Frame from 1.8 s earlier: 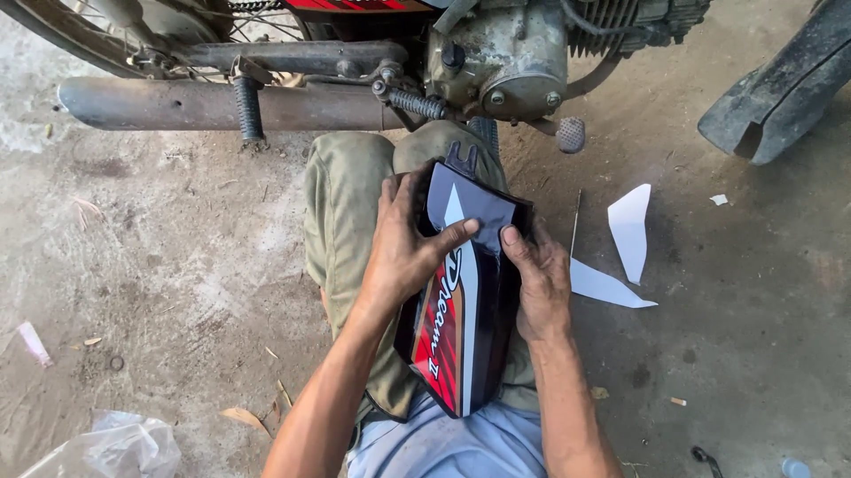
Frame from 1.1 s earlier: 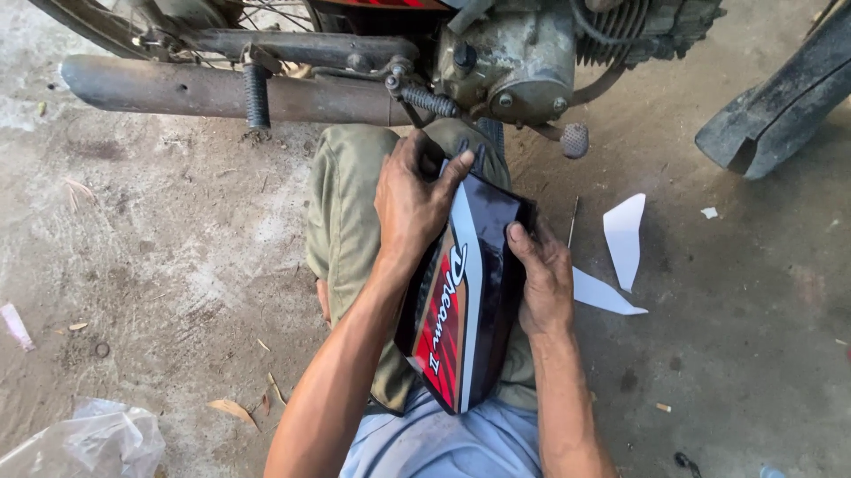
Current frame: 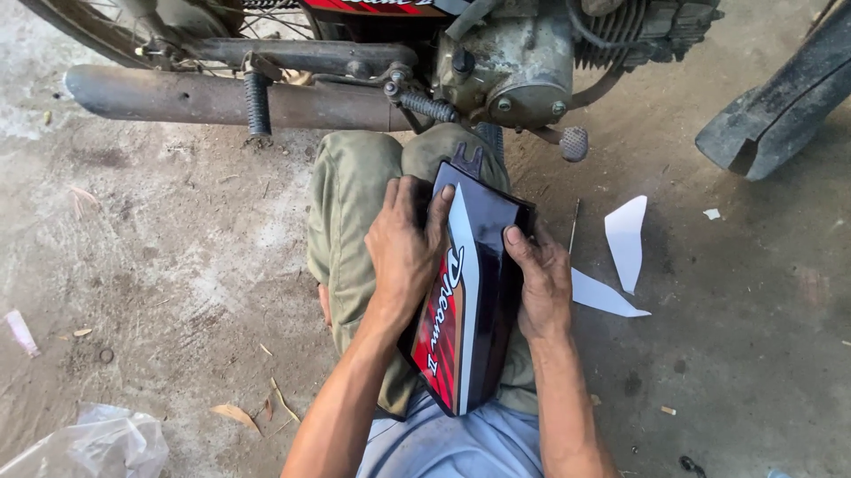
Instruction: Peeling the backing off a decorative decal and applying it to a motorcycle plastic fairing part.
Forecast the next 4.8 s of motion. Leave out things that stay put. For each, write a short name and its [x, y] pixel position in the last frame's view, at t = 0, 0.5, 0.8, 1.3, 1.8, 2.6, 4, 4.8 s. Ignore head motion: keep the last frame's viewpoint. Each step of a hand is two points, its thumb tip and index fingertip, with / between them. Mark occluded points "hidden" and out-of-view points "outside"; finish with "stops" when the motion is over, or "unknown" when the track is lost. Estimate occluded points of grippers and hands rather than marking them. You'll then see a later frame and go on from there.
dark motorcycle side cover with Dream II decal: [469, 288] [462, 288] [464, 289] [460, 290] [463, 306] [453, 312] [459, 284] [459, 280]
left hand: [453, 190]/[428, 200] [457, 221]/[435, 197] [440, 222]/[429, 187] [442, 220]/[430, 198] [446, 230]/[447, 166] [430, 237]/[422, 169] [453, 272]/[408, 210] [480, 375]/[414, 305]
right hand: [505, 226]/[503, 216] [503, 230]/[507, 215] [498, 230]/[508, 209] [503, 231]/[504, 216] [506, 273]/[519, 214] [496, 288]/[514, 226] [511, 253]/[507, 234] [502, 257]/[490, 255]

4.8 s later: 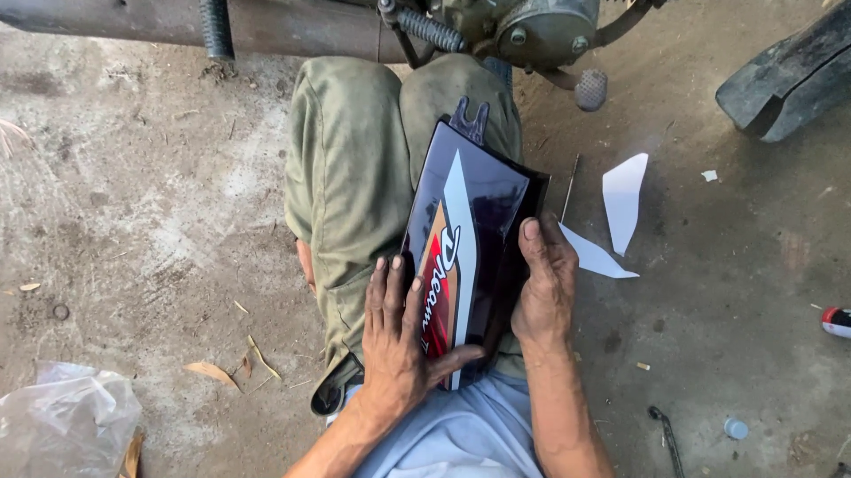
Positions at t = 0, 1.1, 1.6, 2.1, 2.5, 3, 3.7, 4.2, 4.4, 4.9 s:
left hand: [484, 352]/[418, 279] [494, 364]/[471, 293] [511, 267]/[483, 186] [490, 366]/[479, 307] [462, 410]/[476, 357] [450, 402]/[484, 342] [521, 261]/[503, 169] [456, 138]/[426, 69] [466, 285]/[470, 207] [416, 399]/[415, 333]
right hand: [524, 228]/[507, 225] [532, 218]/[518, 217] [533, 219]/[520, 220] [532, 221]/[514, 197] [537, 223]/[521, 203] [546, 206]/[522, 214] [545, 200]/[526, 201] [549, 197]/[534, 186] [543, 206]/[533, 194] [535, 217]/[522, 219]

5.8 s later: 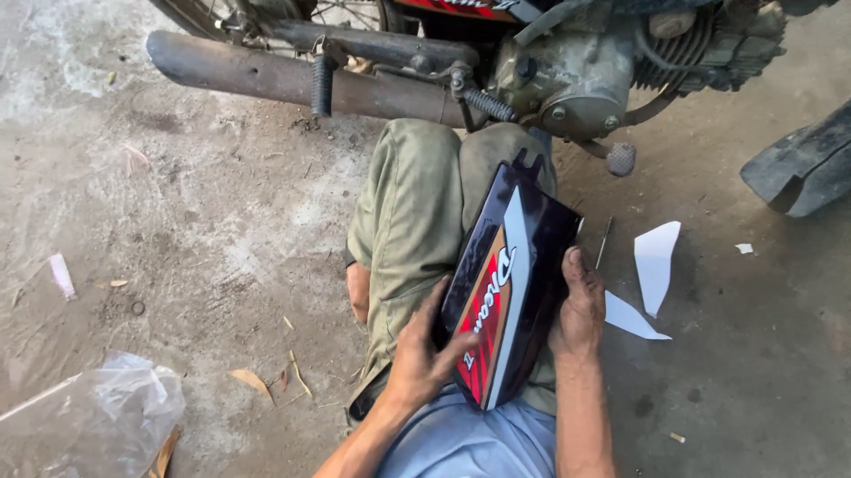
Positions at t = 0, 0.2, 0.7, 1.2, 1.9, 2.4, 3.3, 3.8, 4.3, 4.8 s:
left hand: [459, 333]/[446, 283] [446, 315]/[446, 286] [474, 314]/[452, 270] [467, 297]/[459, 265] [469, 307]/[456, 268] [495, 255]/[456, 272] [465, 313]/[448, 255] [437, 368]/[446, 276] [466, 315]/[458, 271] [492, 390]/[433, 302]
right hand: [573, 257]/[548, 253] [572, 259]/[545, 252] [573, 258]/[547, 253] [576, 259]/[553, 259] [576, 263]/[553, 270] [581, 248]/[552, 259] [570, 255]/[552, 256] [576, 256]/[556, 255] [582, 256]/[559, 248] [570, 254]/[559, 272]

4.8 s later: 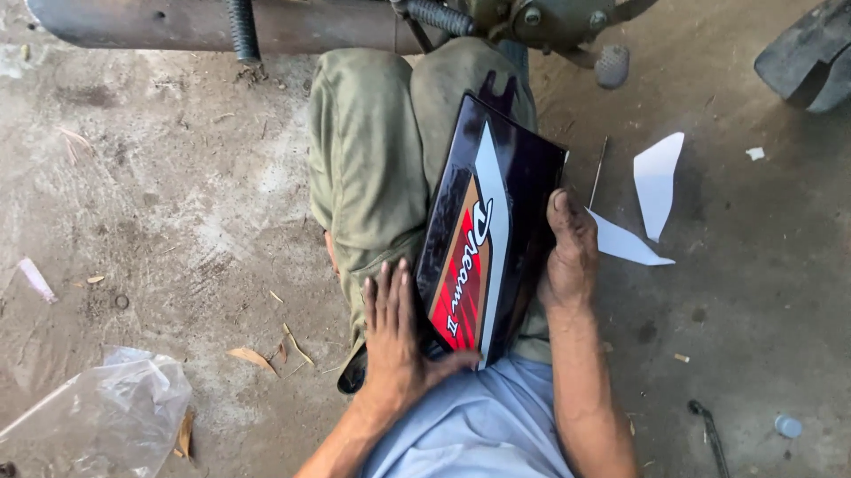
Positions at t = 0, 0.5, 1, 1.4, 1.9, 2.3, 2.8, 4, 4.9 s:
dark motorcycle side cover with Dream II decal: [488, 230] [489, 228] [484, 231] [488, 233] [490, 245] [490, 236] [480, 245] [490, 238] [488, 242]
left hand: [484, 357]/[407, 274] [466, 354]/[404, 281] [464, 343]/[404, 275] [448, 297]/[400, 243] [490, 190]/[438, 128] [517, 92]/[461, 30] [509, 252]/[449, 159] [458, 307]/[424, 250] [430, 265]/[430, 253]
right hand: [558, 201]/[546, 224] [559, 197]/[543, 215] [556, 198]/[539, 221] [564, 200]/[546, 218] [566, 191]/[533, 200] [569, 190]/[541, 189] [556, 198]/[534, 210] [560, 204]/[528, 195] [566, 190]/[529, 212]

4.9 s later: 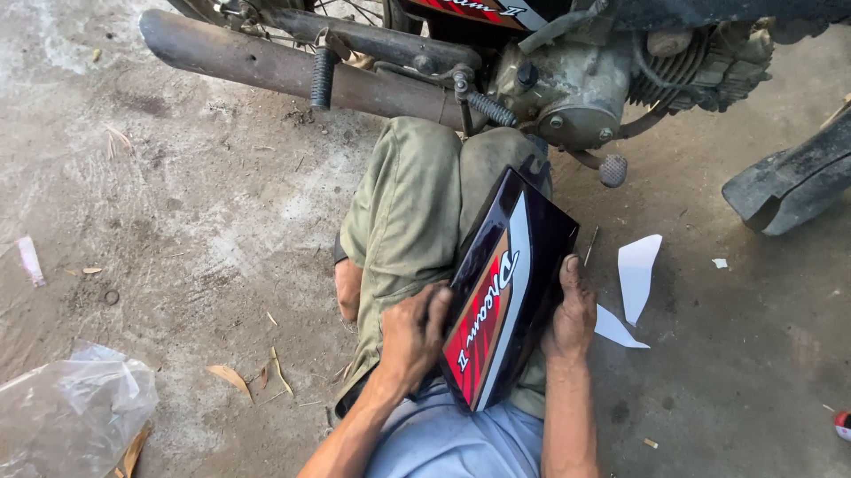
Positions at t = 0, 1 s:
left hand: [453, 298]/[451, 288] [457, 317]/[452, 279]

